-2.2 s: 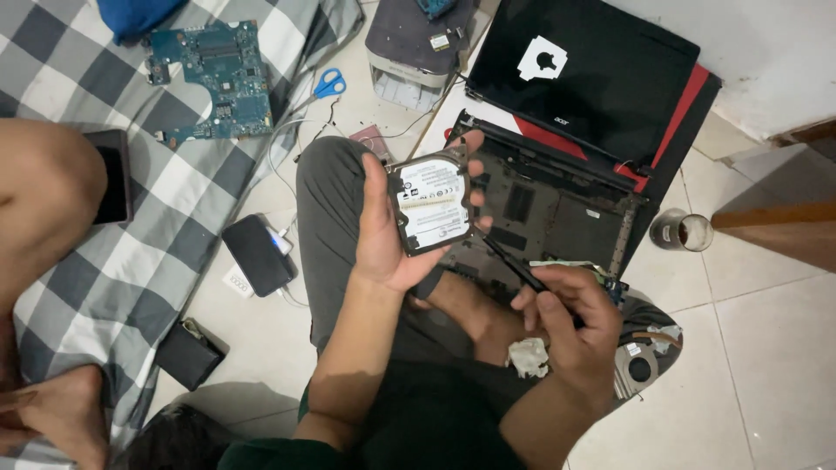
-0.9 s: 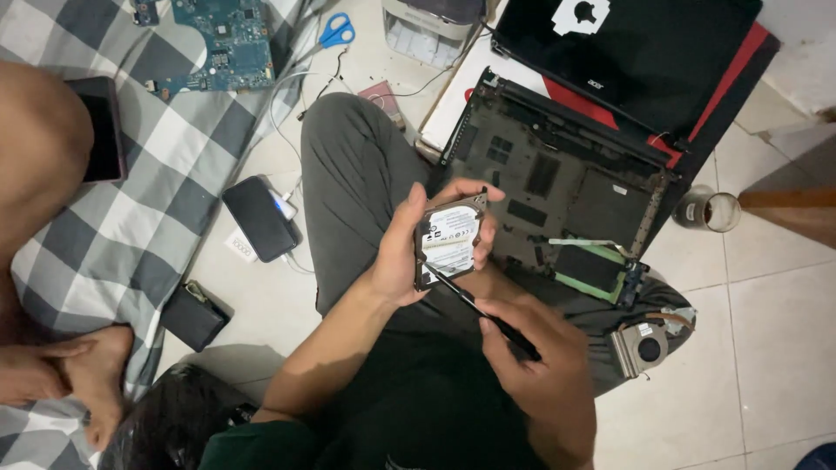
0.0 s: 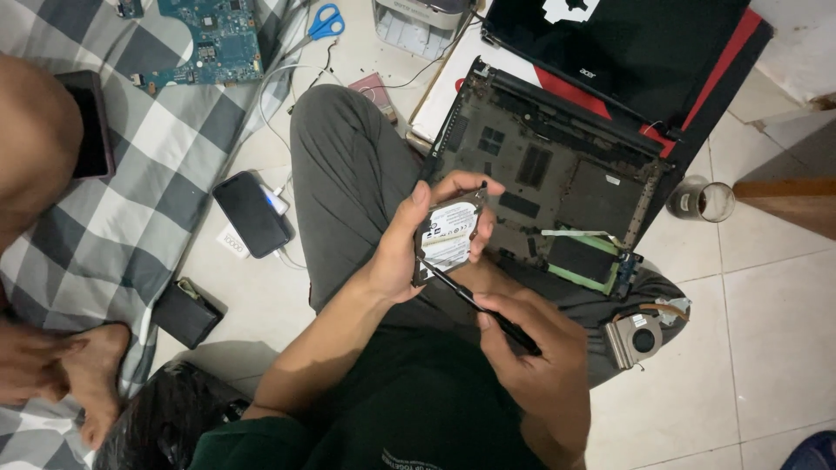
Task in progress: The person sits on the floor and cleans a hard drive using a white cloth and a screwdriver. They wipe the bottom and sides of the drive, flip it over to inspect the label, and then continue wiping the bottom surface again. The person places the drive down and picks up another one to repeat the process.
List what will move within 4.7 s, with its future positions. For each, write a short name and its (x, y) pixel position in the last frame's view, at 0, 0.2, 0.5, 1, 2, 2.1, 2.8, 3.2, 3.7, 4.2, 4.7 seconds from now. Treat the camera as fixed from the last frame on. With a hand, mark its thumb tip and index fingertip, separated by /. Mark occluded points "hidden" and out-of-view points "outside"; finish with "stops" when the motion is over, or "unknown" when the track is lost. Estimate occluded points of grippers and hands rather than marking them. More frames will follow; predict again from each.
laptop hard drive: (448, 235) (452, 234) (453, 233) (455, 233) (447, 234) (447, 233) (440, 223) (416, 225) (404, 218) (419, 217) (425, 228)
thin black screwdriver: (482, 308) (485, 311) (483, 308) (482, 308) (524, 316) (526, 316) (527, 316) (530, 276) (513, 272) (497, 268) (491, 255)
left hand: (427, 187)/(499, 192) (435, 200)/(497, 192) (418, 186)/(500, 193) (420, 185)/(500, 190) (403, 160)/(502, 190) (403, 160)/(502, 190) (395, 152)/(495, 177) (363, 156)/(464, 174) (354, 150)/(452, 163) (371, 151)/(467, 158) (387, 174)/(463, 167)
right hand: (479, 317)/(476, 300) (482, 317)/(479, 302) (487, 311)/(483, 314) (469, 315)/(484, 304) (524, 336)/(515, 323) (526, 337)/(519, 321) (525, 339)/(528, 299) (530, 302)/(505, 297) (481, 266)/(469, 245) (490, 267)/(493, 220) (492, 264)/(492, 229)

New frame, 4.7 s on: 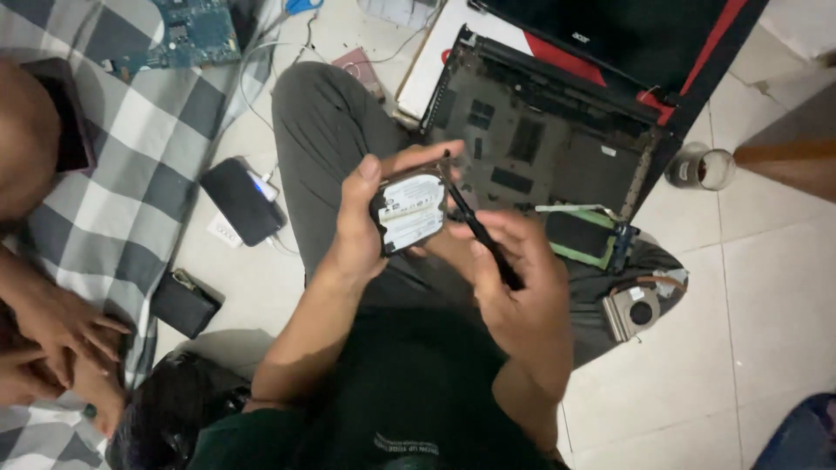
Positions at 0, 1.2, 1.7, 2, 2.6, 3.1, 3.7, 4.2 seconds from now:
laptop hard drive: (411, 209) (417, 200) (421, 196) (435, 175) (438, 176) (403, 170) (405, 171) (423, 180)
thin black screwdriver: (481, 234) (502, 244) (518, 243) (550, 216) (544, 241) (538, 265) (571, 284) (503, 227)
left hand: (368, 154)/(450, 143) (418, 212)/(467, 164) (415, 158)/(470, 151) (384, 90)/(484, 123) (414, 118)/(475, 112) (372, 109)/(440, 95) (378, 116)/(439, 94) (410, 147)/(451, 106)
right hand: (482, 244)/(480, 207) (495, 255)/(498, 231) (519, 254)/(519, 235) (549, 239)/(541, 233) (501, 242)/(502, 214) (512, 337)/(530, 237) (541, 282)/(538, 264) (462, 224)/(468, 223)

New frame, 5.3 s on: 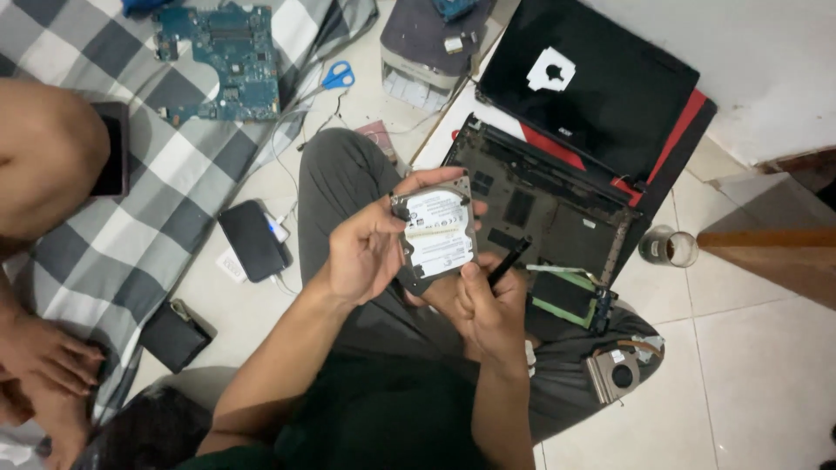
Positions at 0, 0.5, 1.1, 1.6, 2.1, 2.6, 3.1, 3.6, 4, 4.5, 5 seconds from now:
laptop hard drive: (435, 231) (438, 220) (433, 234) (432, 245) (435, 243) (431, 226) (429, 214) (430, 239) (442, 236) (424, 230) (410, 218)
thin black screwdriver: (503, 266) (490, 270) (574, 309) (540, 294) (551, 293) (584, 344) (531, 297) (517, 273) (524, 294) (526, 292) (560, 266)
left hand: (400, 230)/(464, 171) (393, 191)/(476, 187) (391, 202)/(478, 206) (381, 211)/(461, 204) (388, 207)/(468, 208) (388, 197)/(472, 193) (392, 178)/(473, 174) (435, 225)/(440, 196) (451, 209)/(465, 177) (415, 194)/(450, 181) (398, 186)/(424, 173)
right hand: (468, 266)/(460, 260) (467, 267)/(456, 261) (572, 302)/(555, 286) (514, 292)/(501, 270) (519, 291)/(506, 268) (566, 386)/(557, 339) (518, 331)/(498, 311) (498, 310)/(517, 266) (513, 322)/(520, 296) (514, 312)/(518, 295) (552, 279)/(554, 270)

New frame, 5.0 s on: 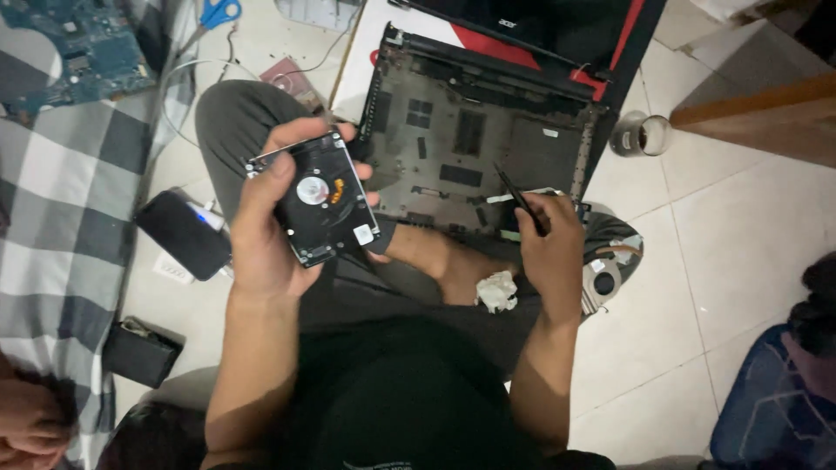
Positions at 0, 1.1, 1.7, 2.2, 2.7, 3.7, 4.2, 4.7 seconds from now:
laptop hard drive: (320, 197) (339, 194) (342, 194) (361, 202) (386, 217) (390, 217) (385, 219) (382, 219)
thin black screwdriver: (521, 201) (513, 218) stops
crumpled white cloth: (496, 291) (496, 291) (488, 294) (487, 296) (469, 262) (443, 245) (449, 261) (445, 263)
left hand: (288, 163)/(324, 133) (314, 156)/(344, 135) (317, 159)/(348, 137) (334, 164)/(372, 145) (370, 179)/(402, 162) (314, 180)/(395, 159) (299, 177)/(395, 161) (296, 178)/(394, 160)
right hand: (520, 209)/(520, 199) (509, 224)/(507, 205) (474, 310)/(478, 277) (480, 304)/(477, 286) (471, 276)/(466, 247) (431, 258)/(433, 234) (433, 265)/(432, 244) (434, 267)/(428, 247)

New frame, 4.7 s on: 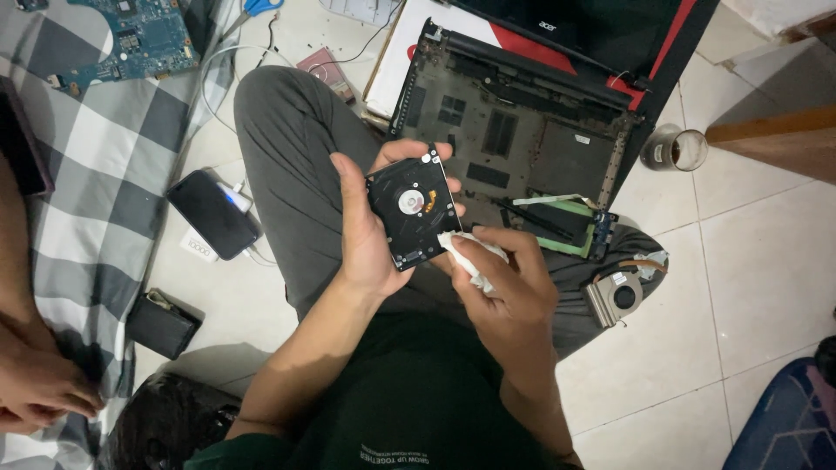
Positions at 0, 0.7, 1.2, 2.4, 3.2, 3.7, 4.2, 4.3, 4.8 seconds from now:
laptop hard drive: (413, 209) (419, 206) (419, 204) (425, 209) (450, 223) (460, 231) (479, 245) stops
crumpled white cloth: (470, 258) (459, 266) (461, 269) (468, 283) (460, 267) (466, 277) (477, 300) (495, 309) (515, 307)
left hand: (333, 161)/(429, 151) (349, 159)/(427, 157) (348, 155)/(429, 154) (336, 158)/(433, 158) (390, 160)/(473, 180) (397, 207)/(488, 211) (413, 218)/(517, 231) (409, 208)/(517, 228) (413, 188)/(511, 210)
right hand: (459, 262)/(455, 240) (445, 261)/(445, 241) (444, 268)/(450, 250) (454, 281)/(455, 261) (445, 258)/(447, 239) (452, 268)/(457, 247) (452, 288)/(455, 270) (463, 295)/(476, 275) (489, 287)/(499, 273)

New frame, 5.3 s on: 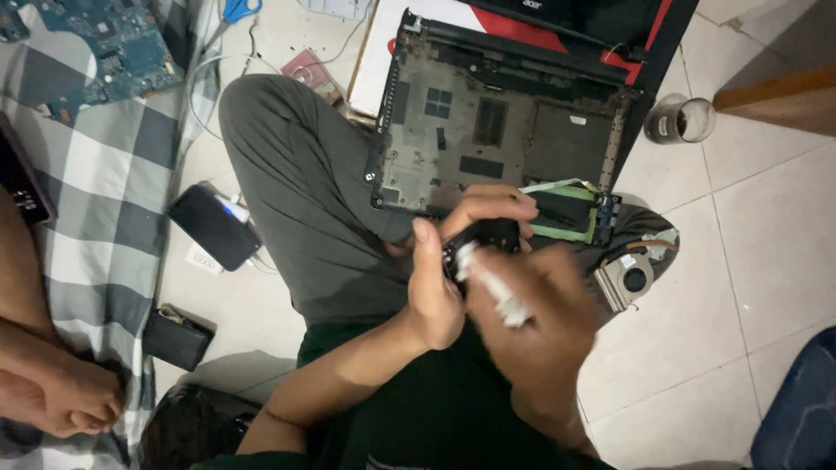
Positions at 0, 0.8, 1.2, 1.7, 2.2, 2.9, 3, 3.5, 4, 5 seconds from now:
laptop hard drive: (482, 244) (477, 243) (448, 239) (437, 231) (451, 243) (443, 234) (444, 234) (455, 242) (465, 245) (464, 243)
crumpled white cloth: (494, 286) (476, 293) (473, 316) (493, 309) (480, 302) (493, 318) (493, 318) (473, 310) stops
left hand: (417, 222)/(526, 221) (407, 211)/(518, 220) (378, 177)/(483, 188) (367, 165)/(467, 170) (381, 191)/(490, 196) (378, 164)/(472, 176) (382, 166)/(473, 176) (410, 184)/(495, 193) (427, 189)/(506, 206) (425, 184)/(505, 206)
right hand: (473, 273)/(485, 255) (458, 283)/(460, 266) (447, 306)/(445, 288) (468, 294)/(470, 280) (457, 289)/(455, 273) (466, 306)/(467, 292) (465, 303)/(464, 289) (455, 297)/(446, 283) (461, 290)/(454, 281) (454, 295)/(452, 281)

